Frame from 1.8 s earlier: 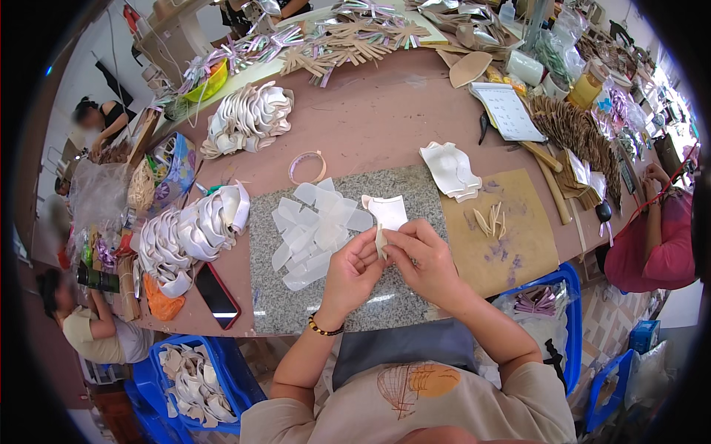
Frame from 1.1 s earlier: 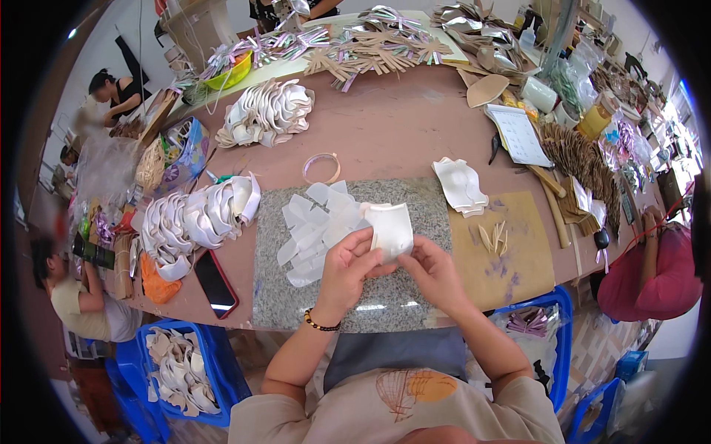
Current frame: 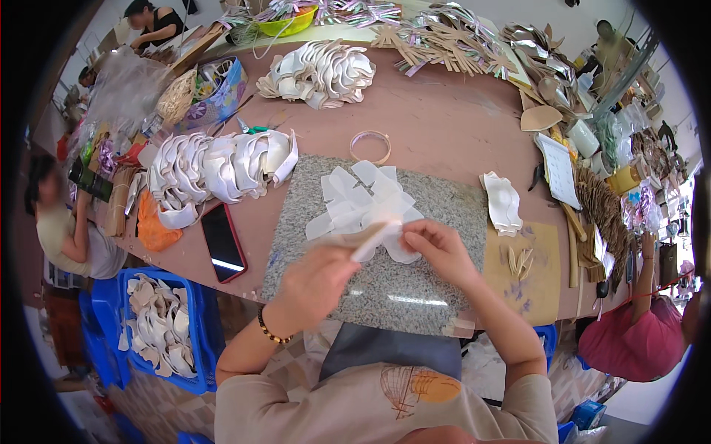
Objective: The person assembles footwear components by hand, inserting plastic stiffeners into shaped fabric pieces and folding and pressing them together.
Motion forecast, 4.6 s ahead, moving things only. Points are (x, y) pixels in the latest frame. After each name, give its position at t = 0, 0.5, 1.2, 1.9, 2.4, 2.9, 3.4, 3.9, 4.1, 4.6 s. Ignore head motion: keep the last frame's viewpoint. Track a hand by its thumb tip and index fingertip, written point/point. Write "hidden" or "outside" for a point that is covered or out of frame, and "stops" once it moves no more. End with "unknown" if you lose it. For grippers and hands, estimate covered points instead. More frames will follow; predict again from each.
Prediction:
white fabric heel piece: (367, 240) (363, 150) (356, 143) (420, 208) (422, 207) (422, 204) (421, 203) (423, 208) (425, 211) (428, 236)
translucent plastic stiffener: hidden hidden (392, 278) (419, 242) (421, 243) (418, 242) (417, 240) (412, 236) (413, 238) (413, 257)
left hand: (352, 275)/(356, 270) (370, 197)/(379, 184) (380, 191)/(388, 160) (396, 241)/(408, 218) (396, 238)/(410, 218) (398, 236)/(409, 215) (405, 241)/(408, 217) (397, 234)/(401, 212) (396, 235)/(402, 214) (406, 252)/(403, 213)
right hand: (411, 239)/(404, 234) (405, 211)/(398, 196) (423, 283)/(421, 269) (425, 252)/(427, 245) (427, 253)/(429, 250) (423, 252)/(426, 246) (421, 253)/(427, 244) (417, 254)/(431, 244) (418, 253)/(433, 244) (441, 260)/(455, 240)

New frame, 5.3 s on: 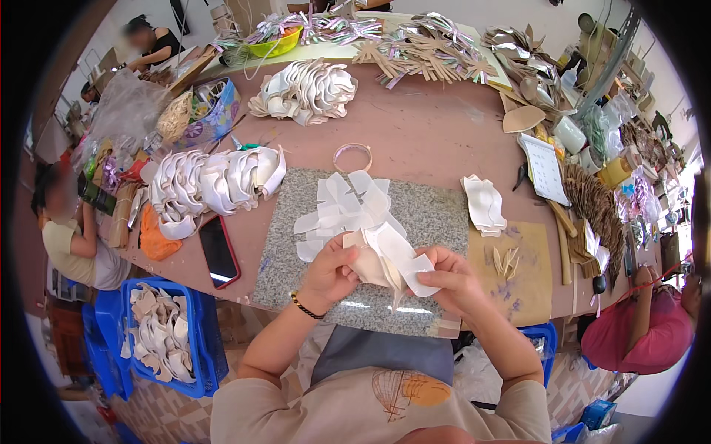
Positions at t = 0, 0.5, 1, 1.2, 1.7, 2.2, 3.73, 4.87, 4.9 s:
white fabric heel piece: (375, 260) (390, 257) (390, 255) (394, 256) (405, 259) (404, 278) (392, 260) (398, 276) (398, 274)
translucent plastic stiffener: (411, 266) (417, 280) hidden hidden hidden hidden hidden hidden hidden
left hand: (358, 254)/(372, 232) (401, 268)/(400, 247) (402, 262)/(392, 252) (403, 261)/(390, 256) (399, 272)/(394, 253) (393, 279)/(398, 259) (354, 234)/(360, 220) (379, 271)/(392, 272) (384, 277)/(390, 276)
right hand: (420, 278)/(425, 272) (420, 279)/(423, 282) (415, 275)/(422, 276) (414, 273)/(420, 276) (421, 263)/(427, 265) (410, 281)/(407, 267) (420, 265)/(411, 251) (418, 290)/(413, 260) (418, 289)/(415, 256)

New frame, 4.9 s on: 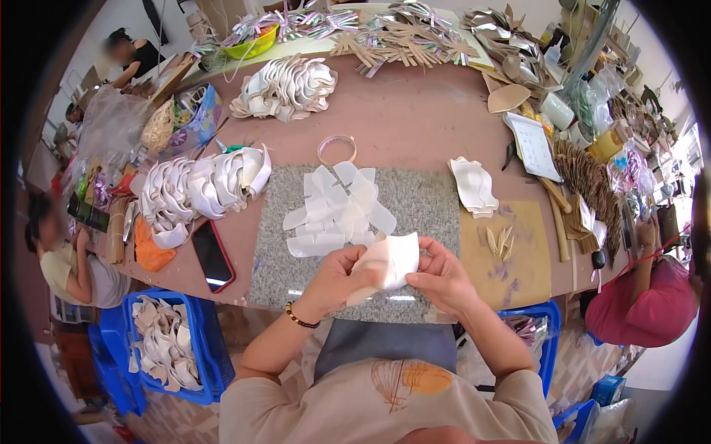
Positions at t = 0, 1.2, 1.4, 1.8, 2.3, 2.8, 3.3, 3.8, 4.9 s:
white fabric heel piece: (389, 263) (425, 248) (428, 250) (429, 269) (418, 252) (407, 234) (395, 217) (432, 247) (431, 252)
left hand: (374, 267)/(381, 266) (410, 258)/(410, 253) (412, 256)/(412, 251) (416, 256)/(414, 255) (422, 257)/(419, 254) (425, 258)/(421, 253) (421, 255)/(418, 250) (410, 248)/(408, 244) (407, 251)/(403, 248)
right hand: (410, 276)/(405, 244) (425, 270)/(426, 268) (428, 263)/(433, 263) (426, 264)/(430, 277) (435, 270)/(443, 264) (431, 268)/(432, 264) (419, 288)/(418, 264) (413, 287)/(414, 258) (408, 286)/(408, 260)

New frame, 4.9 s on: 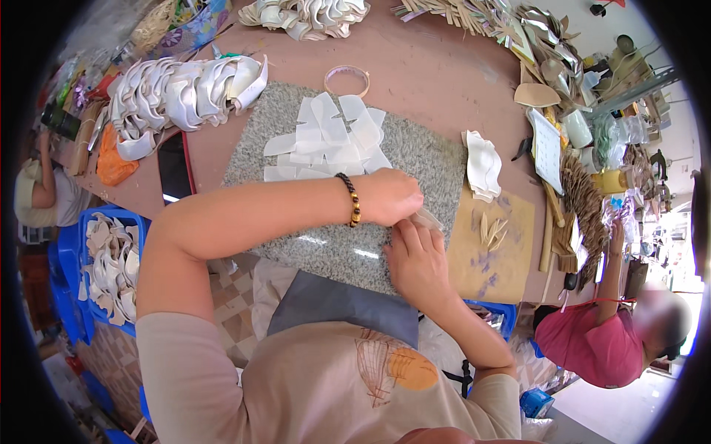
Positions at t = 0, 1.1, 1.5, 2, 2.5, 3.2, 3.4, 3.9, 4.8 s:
white fabric heel piece: (425, 220) (417, 209) (406, 203) (427, 214) (405, 239) (388, 209) (380, 202) (370, 193) (382, 221)
left hand: (399, 211)/(397, 207) (384, 206)/(382, 196) (379, 202)/(372, 189) (383, 248)/(400, 228) (384, 245)/(391, 246) (366, 193)/(385, 188) (359, 187)/(376, 183) (376, 232)/(376, 190) (367, 247)/(373, 218)
right hand: (391, 250)/(399, 222) (399, 242)/(398, 217) (393, 241)/(394, 212) (417, 247)/(409, 231) (421, 257)/(413, 238) (421, 223)/(422, 199) (424, 212)/(417, 195) (408, 197)/(400, 206) (408, 205)/(399, 194)

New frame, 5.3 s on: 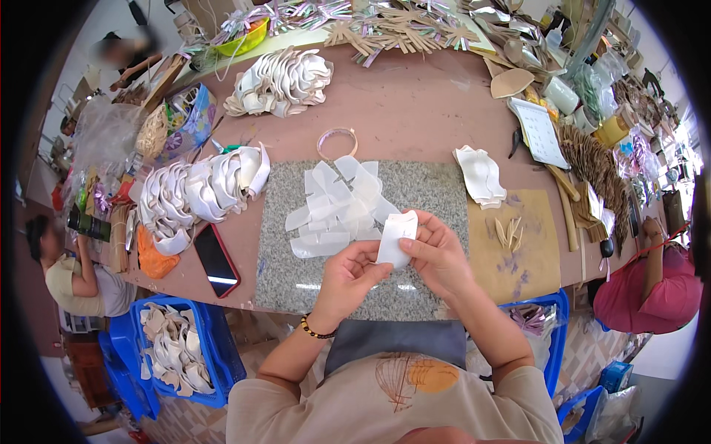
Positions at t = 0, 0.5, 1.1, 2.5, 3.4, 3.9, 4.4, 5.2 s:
white fabric heel piece: (397, 239) (391, 286) (390, 306) hidden hidden hidden hidden hidden
stack of white fabric heel pieces: (479, 176) (479, 176) (479, 176) (479, 176) (452, 215) (445, 232) (482, 181) (482, 183)
white fabric heel piece: hidden hidden hidden hidden (443, 186) (439, 205) (449, 296) (421, 273)
left hand: (386, 266)/(386, 246) (384, 297)/(381, 289) (381, 327)/(366, 315) (315, 93)/(313, 85) (449, 203)/(443, 182) (434, 220)/(429, 203) (417, 294)/(425, 283) (408, 287)/(411, 265)
right hand: (408, 236)/(405, 213) (398, 293)/(401, 284) (402, 308)/(396, 302) (509, 178)/(510, 175) (460, 204)/(464, 194) (451, 216)/(460, 207) (490, 165)/(496, 165) (517, 239)/(519, 242)

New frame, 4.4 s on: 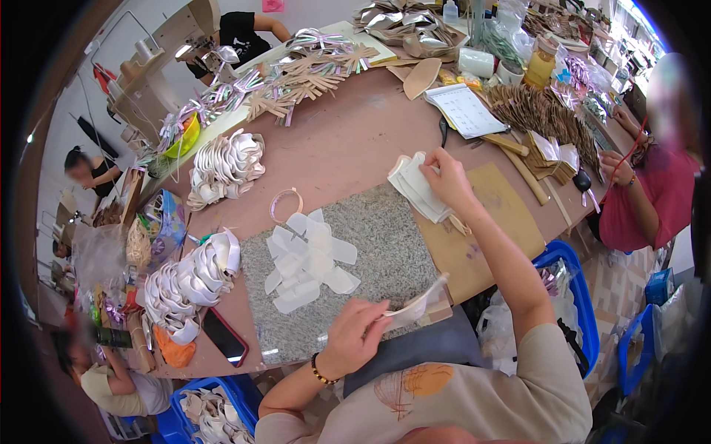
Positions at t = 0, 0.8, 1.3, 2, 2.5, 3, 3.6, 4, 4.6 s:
white fabric heel piece: (414, 305) (392, 293) (374, 274) (358, 257) (369, 242) (367, 237) stops
small beige leaf-shaped pad: hidden (471, 219) (482, 217) (429, 240) (402, 254) (371, 261) (365, 257) stops
left hand: (385, 314)/(385, 302) (384, 309)/(380, 289) (372, 291)/(367, 281) (357, 274)/(355, 264) (366, 271)/(364, 249) (367, 270)/(365, 250) (364, 267)/(366, 250) (358, 264)/(365, 252) (365, 271)/(364, 247)
right hand: (421, 168)/(427, 165) (480, 222)/(484, 224) (483, 216)/(484, 217) (441, 240)/(440, 236) (409, 261)/(411, 256) (375, 265)/(378, 265) (373, 264)/(376, 262) (373, 273)/(365, 255) (373, 270)/(367, 253)

